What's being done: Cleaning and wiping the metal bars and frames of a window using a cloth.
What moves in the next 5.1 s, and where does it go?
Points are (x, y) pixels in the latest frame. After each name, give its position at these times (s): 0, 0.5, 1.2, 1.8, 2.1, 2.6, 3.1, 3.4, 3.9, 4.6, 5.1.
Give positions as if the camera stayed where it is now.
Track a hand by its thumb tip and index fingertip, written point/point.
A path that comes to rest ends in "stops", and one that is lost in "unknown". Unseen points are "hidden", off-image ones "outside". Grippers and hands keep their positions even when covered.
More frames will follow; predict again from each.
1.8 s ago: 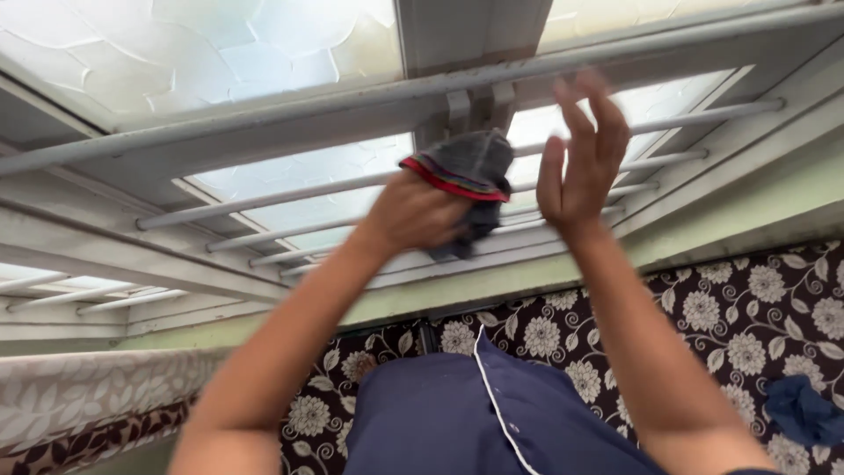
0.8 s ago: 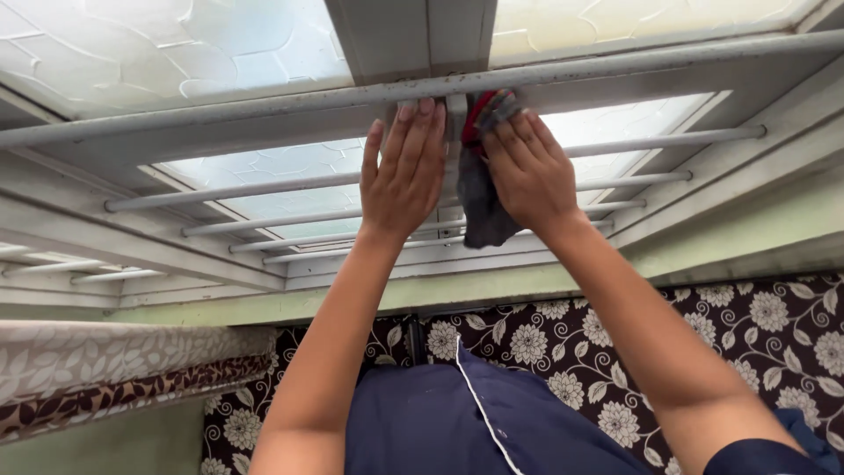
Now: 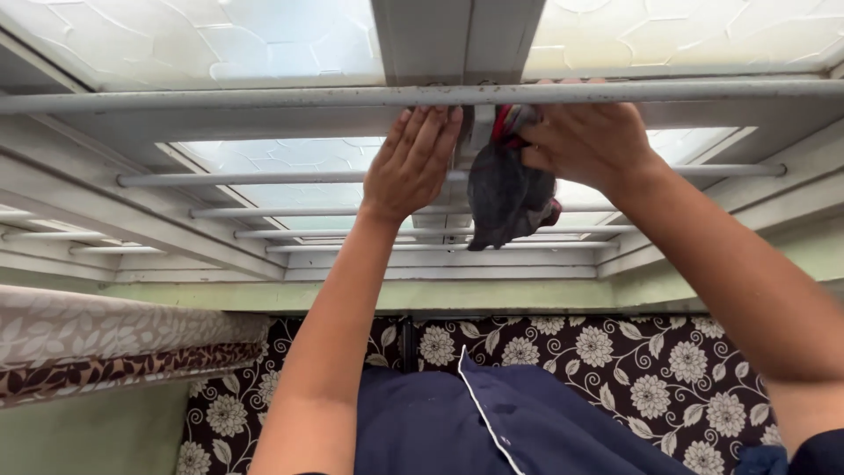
grey cloth with red trim: (508, 182) (499, 178) (498, 218) (489, 199) (456, 210) (448, 230) (436, 241) (465, 232) (478, 225) (471, 250) (486, 241)
left hand: (442, 144)/(455, 112) (417, 130)/(456, 95) (449, 182)/(479, 130) (450, 164)/(481, 130) (452, 176)/(485, 147) (444, 194)/(483, 166) (473, 199)/(507, 168) (477, 199)/(501, 169) (474, 176)/(501, 153) (435, 218)/(465, 183) (429, 211)/(466, 190)
right hand: (526, 124)/(547, 120) (510, 177)/(525, 170) (450, 236)/(455, 224) (437, 177)/(457, 153) (456, 198)/(441, 163) (433, 225)/(435, 203) (503, 215)/(484, 190) (527, 204)/(515, 188) (504, 201)/(496, 188) (472, 253)/(484, 219) (431, 207)/(441, 207)

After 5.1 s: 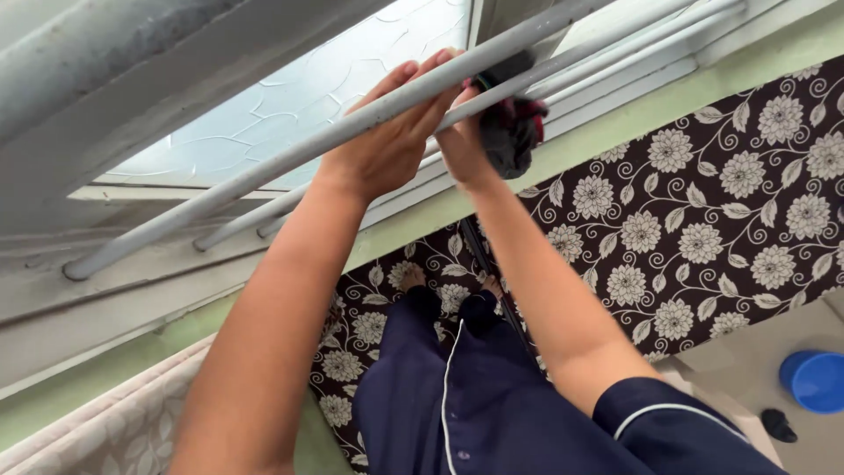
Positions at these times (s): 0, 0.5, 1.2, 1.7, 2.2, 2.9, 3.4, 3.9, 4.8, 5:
grey cloth with red trim: (508, 119) (480, 130) (474, 106) (501, 170) (485, 151) (462, 159) (486, 144) (509, 161) (457, 184) (490, 155)
left hand: (417, 120)/(455, 66) (408, 126)/(448, 68) (407, 123)/(444, 67) (404, 126)/(439, 66) (414, 119)/(434, 67) (439, 125)/(436, 64) (439, 127)/(431, 72) (445, 116)/(438, 62) (429, 119)/(426, 58) (434, 120)/(424, 55)
right hand: (420, 106)/(432, 98) (484, 60)/(480, 56) (446, 89)/(449, 65) (507, 194)/(498, 182) (463, 127)/(466, 116) (491, 82)/(462, 58) (482, 81)/(452, 60) (537, 142)/(511, 129) (486, 108)/(460, 86) (462, 130)/(434, 117)

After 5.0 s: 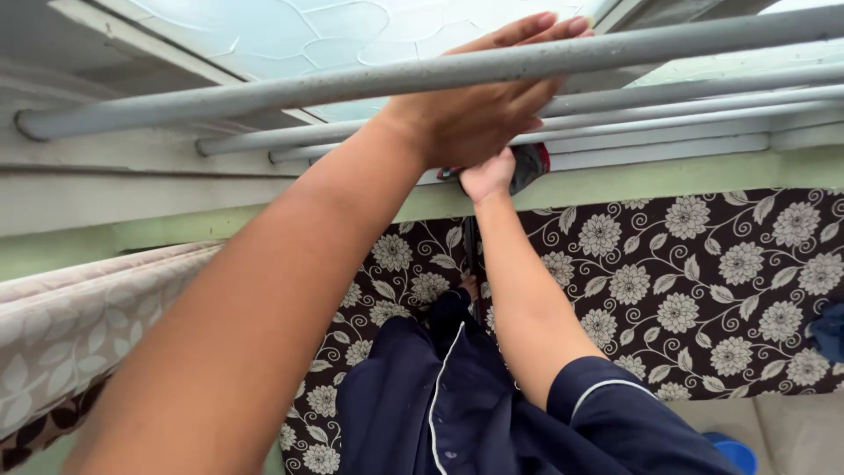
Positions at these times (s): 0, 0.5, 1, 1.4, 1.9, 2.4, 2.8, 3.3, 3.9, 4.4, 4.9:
grey cloth with red trim: (522, 164) (538, 178) (744, 92) (687, 155) (687, 155) (687, 155) (821, 157) hidden hidden hidden hidden
left hand: (539, 117)/(558, 47) (497, 120)/(535, 64) (659, 134)/(702, 70) (755, 14)/outside (719, 54)/(681, 52) (694, 78)/(690, 39) (841, 205)/(808, 91) unknown
right hand: (510, 131)/(487, 109) (586, 153)/(558, 144) outside outside outside/(787, 70) outside outside unknown

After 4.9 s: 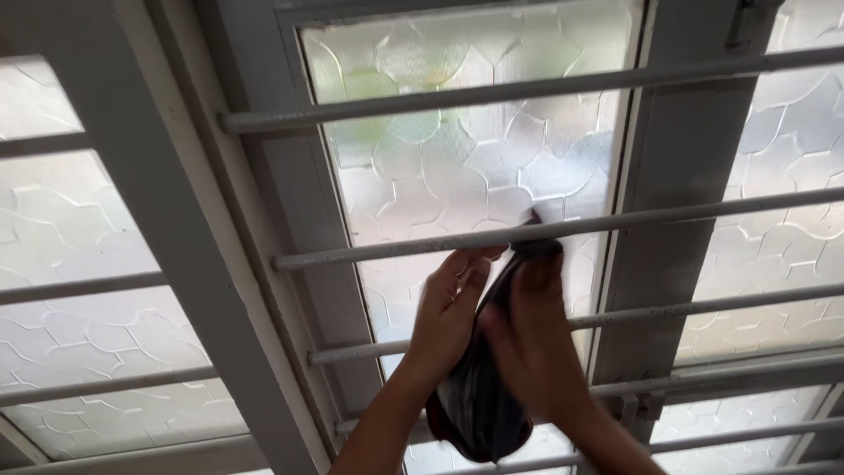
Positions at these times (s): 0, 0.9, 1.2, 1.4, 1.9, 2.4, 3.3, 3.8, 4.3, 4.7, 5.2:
grey cloth with red trim: (491, 363) (498, 326) (503, 328) (460, 336) (498, 359) (533, 358) (570, 401) (575, 373) (560, 370) (433, 386) (527, 406)
left hand: (485, 264)/(499, 242) (406, 316)/(397, 260) (415, 328)/(401, 284) (415, 341)/(382, 304) (477, 363)/(461, 323) (510, 390)/(529, 386) (547, 425)/(524, 364) (541, 393)/(569, 367) (528, 394)/(545, 367) (436, 421)/(431, 390) (523, 447)/(499, 417)
right hand: (495, 307)/(535, 245) (499, 359)/(467, 324) (478, 336)/(479, 298) (430, 351)/(435, 324) (486, 405)/(485, 361) (504, 404)/(503, 362) (563, 431)/(551, 428) (586, 406)/(587, 368) (576, 383)/(564, 353) (460, 404)/(429, 394) (532, 418)/(514, 404)

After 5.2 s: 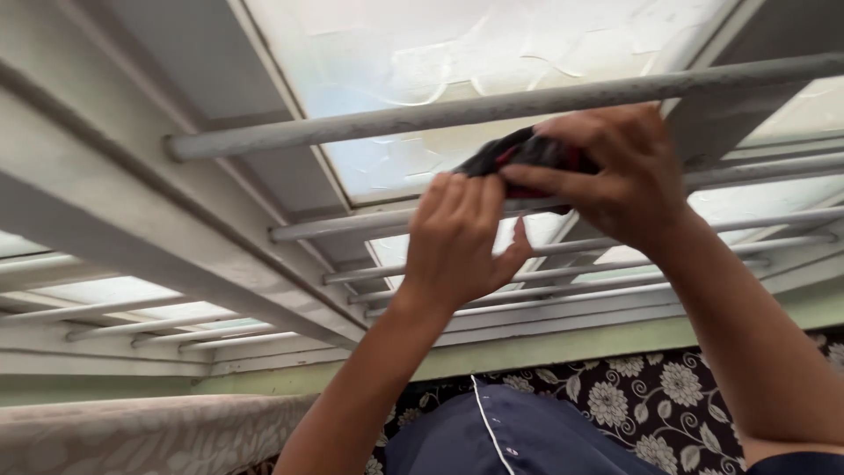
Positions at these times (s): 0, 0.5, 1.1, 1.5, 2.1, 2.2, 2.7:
grey cloth with red trim: (527, 165) (532, 155) (432, 167) (522, 223) (537, 186) (509, 189) (555, 187)
left hand: (518, 220)/(490, 184) (531, 184)/(500, 145) (434, 205)/(405, 185) (507, 258)/(503, 257) (497, 220)/(504, 197) (471, 225)/(471, 203) (526, 223)/(539, 198)
right hand: (536, 183)/(513, 166) (561, 170)/(556, 127) (459, 175)/(439, 167) (538, 243)/(536, 250) (546, 208)/(547, 172) (522, 209)/(511, 178) (576, 207)/(579, 185)

